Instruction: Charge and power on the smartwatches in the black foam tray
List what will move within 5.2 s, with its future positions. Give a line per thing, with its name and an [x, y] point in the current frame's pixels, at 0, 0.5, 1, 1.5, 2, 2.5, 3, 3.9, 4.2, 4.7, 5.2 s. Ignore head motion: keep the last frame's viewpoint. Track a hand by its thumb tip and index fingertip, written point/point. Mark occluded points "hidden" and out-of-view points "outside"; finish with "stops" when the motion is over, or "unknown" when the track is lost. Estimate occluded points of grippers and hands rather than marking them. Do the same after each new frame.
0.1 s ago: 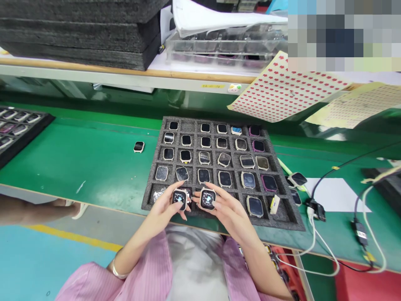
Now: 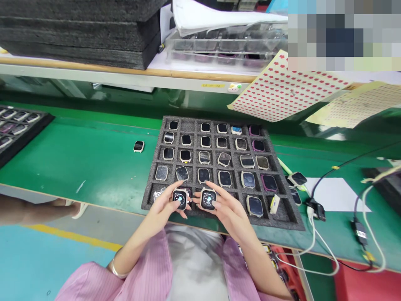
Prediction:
silver smartwatch: [180, 200] [180, 200] [179, 200] [172, 198] [171, 197] [156, 193] [139, 195] stops
silver smartwatch: [208, 199] [206, 202] [203, 201] [199, 198] [197, 209] stops
purple smartwatch: hidden hidden [223, 207] [223, 207] [223, 207] [223, 207] [223, 207] [245, 222] [240, 221] [231, 219] [228, 216]
silver smartwatch with yellow sticker: [274, 204] [274, 204] [274, 204] [274, 204] [268, 209] [262, 214] [257, 218] [283, 232] [265, 219] [275, 233] [271, 229]
left hand: [180, 200]/[184, 181] [181, 200]/[186, 182] [181, 205]/[180, 178] [177, 196]/[179, 181] [175, 194]/[178, 182] [166, 197]/[162, 184] [175, 201]/[175, 189] [231, 203]/[234, 196] unknown
right hand: [213, 201]/[207, 181] [210, 199]/[205, 183] [203, 213]/[204, 181] [206, 204]/[204, 182] [252, 199]/[251, 192] [264, 201]/[262, 193] [256, 221]/[255, 206] [266, 220]/[269, 213] [276, 221]/[263, 195] [280, 237]/[265, 216] [276, 234]/[263, 210]

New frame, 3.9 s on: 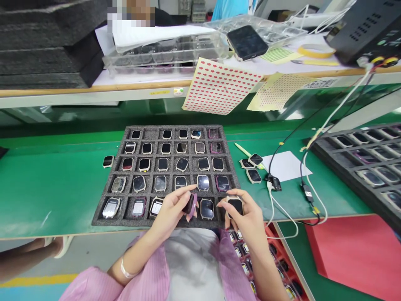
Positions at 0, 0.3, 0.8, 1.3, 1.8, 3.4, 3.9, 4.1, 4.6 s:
purple smartwatch: [191, 205] [189, 205] [187, 206] [184, 204] [183, 205] [184, 209] [182, 209] [184, 207] [190, 205]
silver smartwatch with yellow sticker: [234, 206] [220, 199] [224, 209] [221, 206] [219, 211] [225, 212] [231, 213] [230, 213] [220, 207]
right hand: [223, 199]/[227, 193] [229, 198]/[221, 178] [230, 211]/[221, 197] [226, 209]/[218, 191] [225, 215]/[217, 196] [224, 221]/[223, 201] [231, 221]/[229, 201] [232, 219]/[228, 200] [228, 206]/[220, 187]

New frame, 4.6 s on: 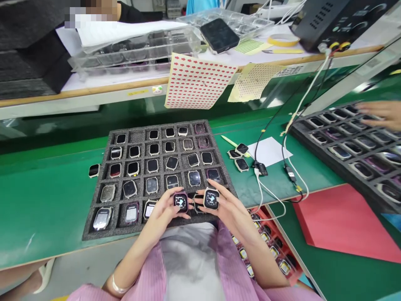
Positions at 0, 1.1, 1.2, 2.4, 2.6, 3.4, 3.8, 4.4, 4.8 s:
purple smartwatch: [180, 201] [179, 203] [179, 203] [174, 202] [175, 201] [171, 205] [171, 206] [175, 211] [174, 211]
silver smartwatch with yellow sticker: [212, 199] [227, 200] [229, 198] [219, 199] [219, 198] [216, 193] stops
left hand: [180, 204]/[183, 188] [183, 205]/[182, 190] [183, 203]/[183, 189] [184, 206]/[180, 187] [183, 207]/[179, 187] [179, 207]/[177, 191] [180, 209]/[178, 191] [182, 216]/[183, 197] [180, 215]/[182, 197]
right hand: [219, 197]/[210, 179] [222, 204]/[219, 187] [225, 200]/[221, 185] [218, 187]/[214, 190] [204, 201]/[201, 199] [205, 202]/[195, 182] [205, 210]/[193, 192] [205, 214]/[199, 194] [205, 213]/[198, 194]

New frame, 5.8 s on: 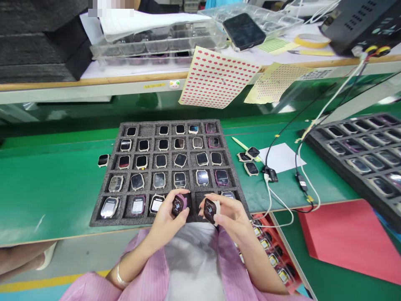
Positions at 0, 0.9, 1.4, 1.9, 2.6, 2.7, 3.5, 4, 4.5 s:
left hand: [186, 209]/[186, 192] [181, 205]/[185, 188] [186, 207]/[184, 187] [186, 211]/[188, 195] [185, 214]/[188, 197] [185, 217]/[190, 200] [184, 212]/[187, 193] stops
right hand: [214, 216]/[208, 196] [214, 205]/[207, 184] [214, 203]/[209, 181] [213, 214]/[207, 197] [213, 216]/[207, 197] [214, 217]/[209, 199] [211, 215]/[206, 197] stops

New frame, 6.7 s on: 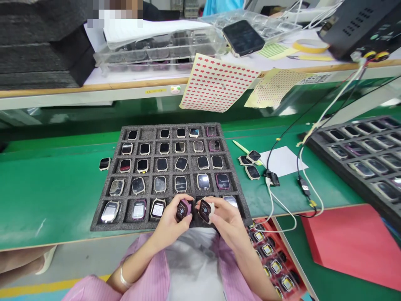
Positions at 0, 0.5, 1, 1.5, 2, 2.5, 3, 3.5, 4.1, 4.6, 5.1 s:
purple smartwatch: [183, 210] [183, 211] [183, 208] [183, 210] [182, 208] [183, 208] [183, 209] [184, 209] [183, 209] [183, 208] [188, 203]
purple smartwatch: [222, 182] [222, 182] [222, 182] [222, 182] [222, 182] [222, 182] [222, 182] [222, 182] [222, 182] [221, 180] [230, 178]
left hand: [190, 214]/[192, 199] [189, 216]/[192, 200] [189, 213]/[190, 197] [189, 216]/[191, 200] [189, 214]/[190, 197] [192, 214]/[189, 191] [182, 210]/[186, 192] [184, 210]/[188, 192] [187, 209]/[189, 193] [187, 206]/[190, 193] [196, 210]/[191, 188]
right hand: [210, 215]/[207, 200] [208, 217]/[206, 201] [209, 216]/[205, 200] [210, 217]/[207, 201] [211, 216]/[207, 201] [213, 211]/[205, 196] [214, 207]/[207, 189] [209, 206]/[206, 190] [205, 219]/[200, 196] [220, 180]/[220, 174] [228, 176]/[225, 171]

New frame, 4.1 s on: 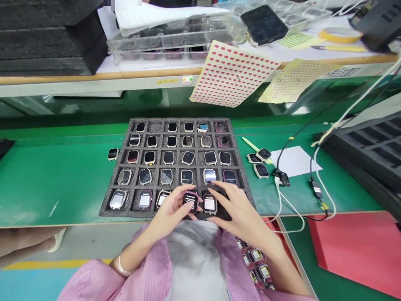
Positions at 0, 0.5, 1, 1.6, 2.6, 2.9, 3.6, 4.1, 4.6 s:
purple smartwatch: [230, 176] [229, 176] [241, 173] [236, 184] [229, 197] [228, 196] [226, 196] [230, 202] [225, 196]
left hand: [194, 202]/[196, 186] [195, 199]/[197, 187] [202, 204]/[198, 182] [205, 203]/[201, 187] [203, 208]/[201, 194] [202, 208]/[201, 193] [198, 208]/[201, 195] [197, 208]/[198, 193] [194, 203]/[196, 185]
right hand: [211, 214]/[207, 190] [228, 176]/[228, 171] [238, 172]/[234, 167] [238, 190]/[229, 175] [227, 201]/[219, 184] [227, 200]/[220, 183] [223, 199]/[218, 183] [229, 208]/[221, 189] [226, 195]/[217, 180]

